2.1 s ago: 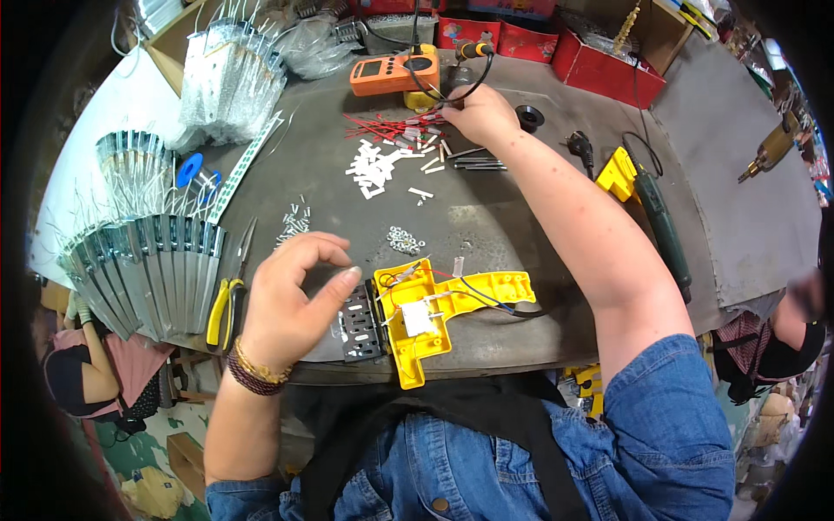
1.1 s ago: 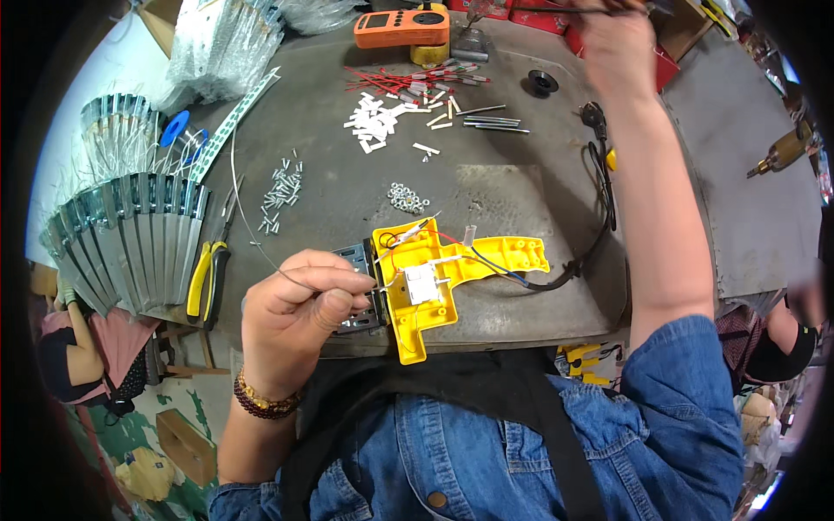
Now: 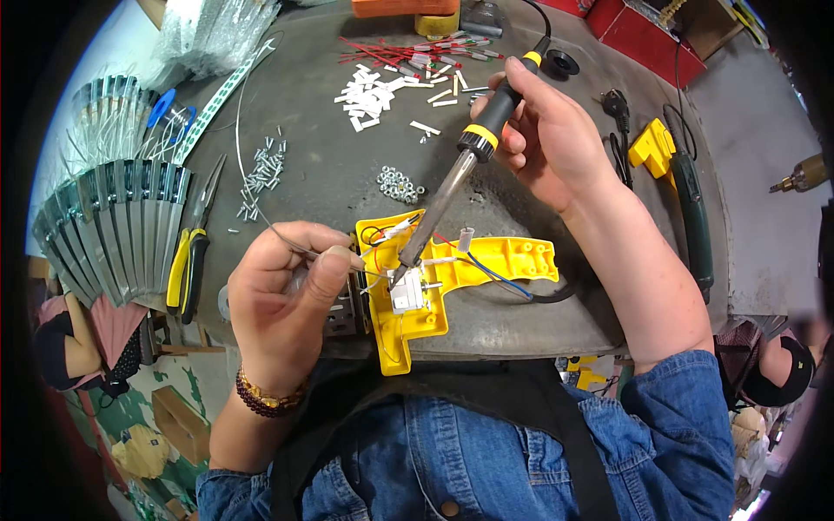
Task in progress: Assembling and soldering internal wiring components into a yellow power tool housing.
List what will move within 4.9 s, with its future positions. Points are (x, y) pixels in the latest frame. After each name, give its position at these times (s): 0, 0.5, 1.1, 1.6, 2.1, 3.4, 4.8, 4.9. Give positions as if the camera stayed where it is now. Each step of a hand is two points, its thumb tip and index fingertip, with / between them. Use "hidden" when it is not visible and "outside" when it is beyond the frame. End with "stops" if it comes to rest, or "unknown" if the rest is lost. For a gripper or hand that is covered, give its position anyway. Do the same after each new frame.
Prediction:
black and yellow soldering iron: (476, 146) (472, 143) (477, 146) (475, 147) (479, 147) (625, 90) (627, 141) (627, 142)
thin silver solder wire: (242, 176) (255, 170) (253, 91) (280, 76) stops
left hand: (338, 255)/(336, 237) (354, 258)/(349, 245) (265, 158)/(246, 111) (386, 239)/(387, 180) (361, 240)/(368, 231) (369, 275)/(374, 227) stops
right hand: (512, 60)/(492, 83) (510, 60)/(488, 81) (513, 63)/(491, 86) (517, 65)/(493, 88) (519, 66)/(497, 89) (674, 49)/(635, 44) (677, 98)/(640, 95) (677, 99)/(640, 95)

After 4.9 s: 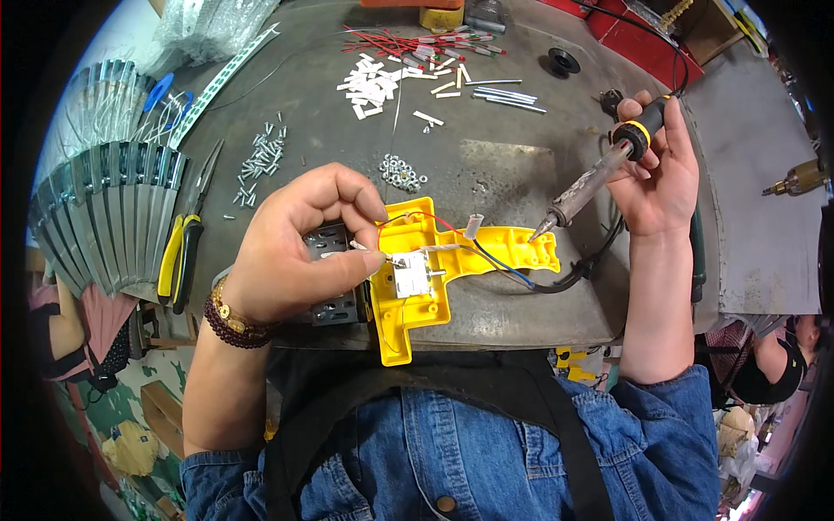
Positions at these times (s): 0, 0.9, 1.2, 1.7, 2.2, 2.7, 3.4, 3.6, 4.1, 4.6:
black and yellow soldering iron: (628, 142) (628, 144) (629, 144) (631, 144) (642, 138) (605, 143) (636, 131) (632, 121) (620, 132) (602, 135)
yellow tool housing with metal blade: (414, 266) (414, 266) (414, 266) (414, 266) (413, 259) (401, 249) (433, 237) (433, 237) (394, 245) (400, 246)
black power cord with plug: (605, 245) (605, 245) (605, 245) (605, 245) (610, 215) (595, 221) (605, 220) (594, 222) (534, 291) (535, 288)
white rectangular switch: (410, 274) (410, 274) (410, 274) (410, 274) (413, 269) (398, 255) (426, 254) (426, 254) (387, 255) (398, 254)
red wire with clear end cap: (455, 229) (455, 229) (455, 229) (455, 229) (367, 211) (366, 251) (343, 218) (336, 209) stops
left hand: (373, 262)/(374, 217) (375, 264)/(374, 221) (376, 264)/(375, 224) (368, 257)/(364, 228) (333, 197)/(326, 192) (334, 253)/(327, 254) (381, 251)/(409, 224) (477, 308)/(510, 268) (333, 358)/(343, 326) (356, 136)/(357, 130)

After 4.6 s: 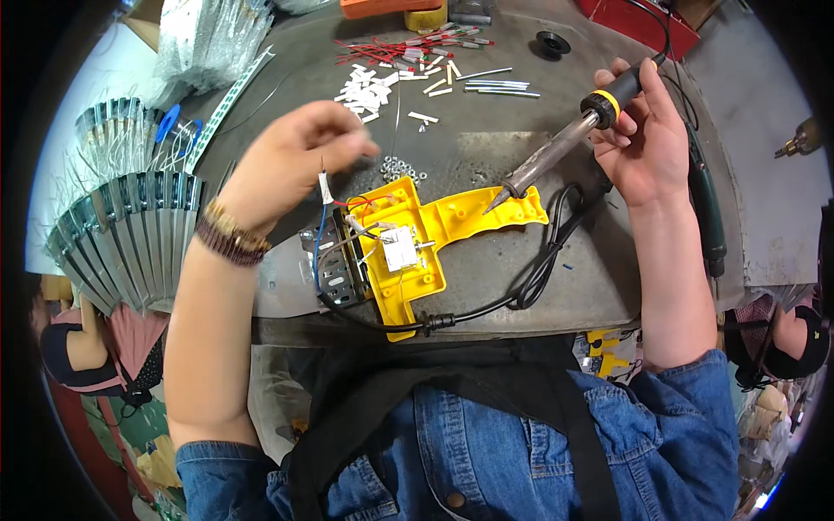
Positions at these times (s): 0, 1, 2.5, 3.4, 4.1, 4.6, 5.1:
black and yellow soldering iron: (597, 111) (512, 147) (507, 149) (501, 151) stops
thin silver solder wire: (280, 82) (207, 220) (241, 205) (332, 101) stops
red wire with clear end cap: (339, 203) (339, 203) (339, 203) (346, 204) (372, 209) (373, 207) (360, 202)
left hand: (356, 141)/(358, 136) (343, 284)/(315, 270) (363, 279)/(345, 257) (324, 214)/(316, 192) (357, 246)/(355, 236) (347, 263)/(360, 250) (343, 243)/(353, 222)
right hand: (652, 65)/(618, 65) (576, 81)/(541, 92) (570, 85)/(535, 98) (566, 85)/(532, 98) stops

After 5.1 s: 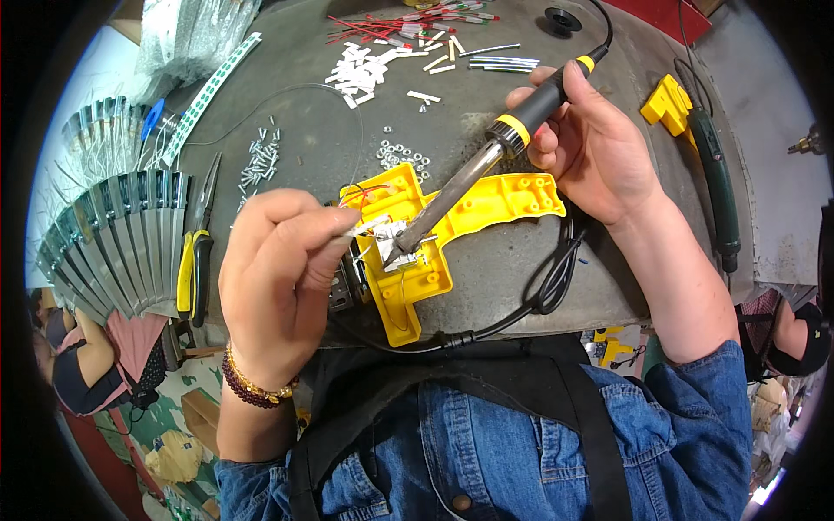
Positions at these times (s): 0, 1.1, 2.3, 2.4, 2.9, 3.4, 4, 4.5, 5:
red wire with clear end cap: (349, 199) (324, 222) (346, 181) (351, 182) (352, 215) (354, 205) (368, 210) stops
left hand: (333, 244)/(343, 222) (323, 245)/(324, 214) (356, 201)/(303, 154) (356, 201)/(314, 159) (337, 199)/(318, 157) (322, 215)/(331, 198) (346, 251)/(340, 235) (347, 270)/(348, 256) (357, 264)/(335, 220)

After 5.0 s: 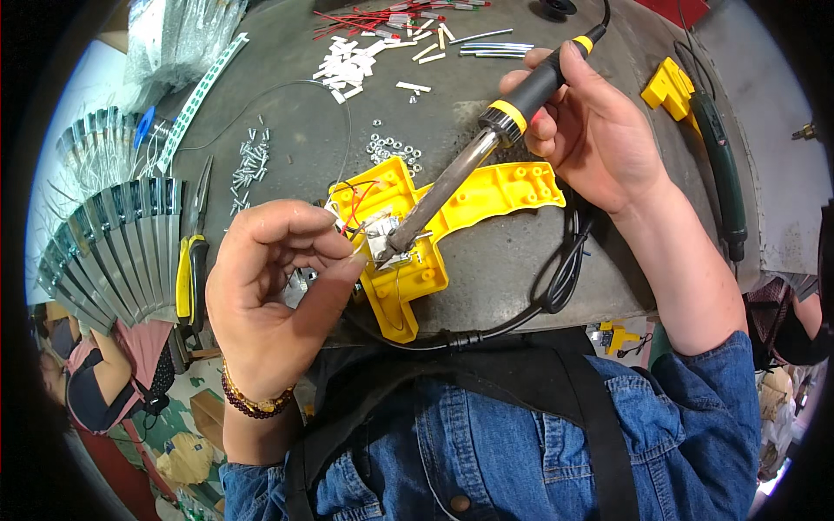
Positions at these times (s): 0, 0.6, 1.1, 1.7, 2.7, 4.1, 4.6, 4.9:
black and yellow soldering iron: (500, 124) (509, 117) (508, 120) outside hidden hidden hidden hidden
left hand: (347, 265)/(321, 221) (356, 264)/(327, 218) (350, 268)/(330, 232) (361, 267)/(343, 247) (362, 262)/(346, 235) (359, 264)/(340, 245) stops
right hand: (573, 49)/(533, 62) (581, 47)/(539, 59) (579, 48)/(538, 65) outside (472, 266)/(440, 253) (461, 281)/(422, 259) stops

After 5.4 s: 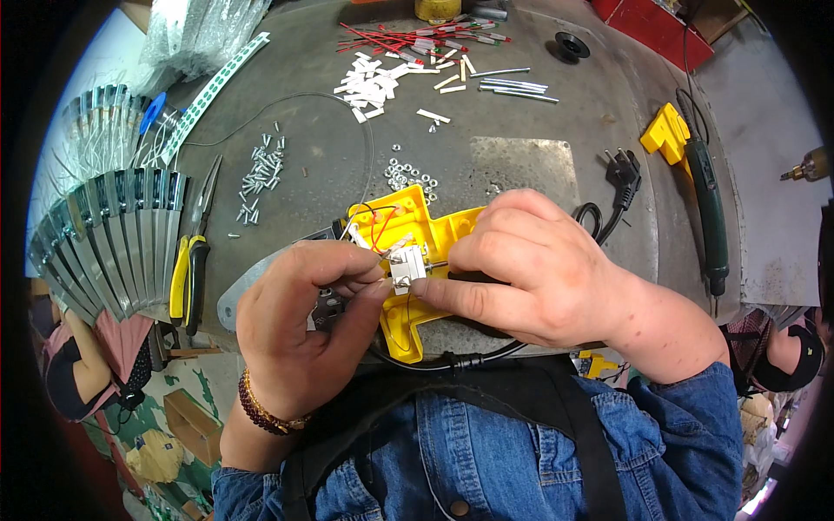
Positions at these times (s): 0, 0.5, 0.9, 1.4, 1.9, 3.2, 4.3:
yellow tool housing with metal blade: (410, 257) (408, 258) (404, 260) (405, 257) (404, 257) (385, 265) (385, 265)
white rectangular switch: (408, 267) (406, 269) (407, 268) (408, 266) (408, 270) (386, 270) (383, 269)
left hand: (375, 285)/(363, 265) (375, 286)/(362, 267) (375, 285)/(367, 263) (377, 284)/(371, 266) (343, 291)/(352, 266) (352, 291)/(363, 281) (352, 286)/(348, 281)
right hand: (472, 307)/(436, 287) (471, 307)/(435, 290) (459, 290)/(430, 263) (455, 308)/(429, 285) (445, 293)/(429, 250) (427, 293)/(424, 251) (432, 267)/(439, 263)

